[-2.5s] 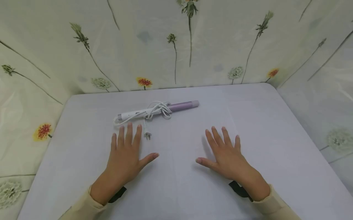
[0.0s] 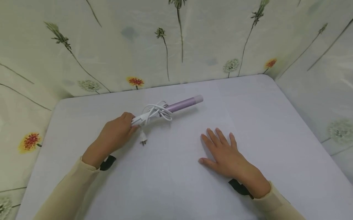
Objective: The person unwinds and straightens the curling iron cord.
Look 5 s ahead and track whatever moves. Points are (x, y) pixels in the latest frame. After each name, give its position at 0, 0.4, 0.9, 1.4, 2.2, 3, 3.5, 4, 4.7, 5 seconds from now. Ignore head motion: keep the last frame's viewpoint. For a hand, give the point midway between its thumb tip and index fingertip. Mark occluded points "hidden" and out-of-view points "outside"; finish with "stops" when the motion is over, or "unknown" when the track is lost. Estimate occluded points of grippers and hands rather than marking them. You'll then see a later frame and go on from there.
white and purple curling iron with cord: (158, 112) (173, 121) (184, 146) (183, 154) (178, 150) (169, 143) (167, 143) (170, 149) (164, 144) (164, 143)
left hand: (144, 124) (155, 131) (165, 150) (165, 156) (157, 153) (149, 150) (148, 151) (149, 155) (146, 151) (146, 151)
right hand: (207, 146) (193, 134) (181, 131) (181, 133) (228, 129) (238, 141) (230, 144) (230, 130) stops

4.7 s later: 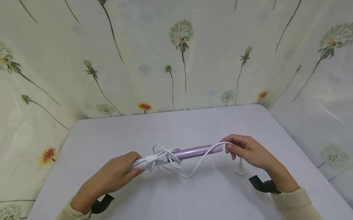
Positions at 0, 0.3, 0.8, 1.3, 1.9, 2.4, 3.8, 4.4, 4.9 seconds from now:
white and purple curling iron with cord: (168, 157) (168, 156) (164, 151) (167, 153) (170, 159) (168, 158) (160, 149) (159, 147) (160, 151)
left hand: (151, 164) (151, 163) (149, 160) (150, 161) (152, 165) (150, 164) (145, 160) (144, 159) (145, 162)
right hand: (229, 145) (228, 145) (229, 161) (229, 137) (186, 135) (190, 146) (217, 144) (214, 175) (217, 132)

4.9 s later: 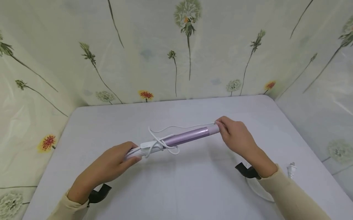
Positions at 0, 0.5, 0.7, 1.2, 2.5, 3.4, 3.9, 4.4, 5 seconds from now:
white and purple curling iron with cord: (163, 143) (164, 148) (162, 144) (151, 132) (162, 137) (161, 137) (165, 144) (165, 147) (156, 134)
left hand: (148, 154) (148, 156) (146, 153) (139, 146) (147, 149) (147, 151) (150, 155) (151, 157) (146, 148)
right hand: (222, 125) (248, 106) (276, 106) unknown

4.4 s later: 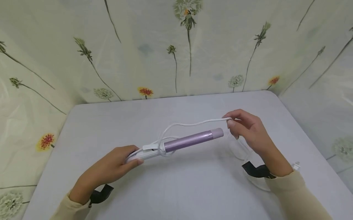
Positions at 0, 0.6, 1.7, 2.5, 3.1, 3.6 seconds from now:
white and purple curling iron with cord: (164, 147) (155, 133) (166, 138) (174, 118) (173, 121) (174, 121)
left hand: (151, 156) (145, 147) (154, 152) (123, 126) (132, 135) (135, 140)
right hand: (232, 121) (232, 151) (195, 126) (199, 119) (198, 121) (236, 144)

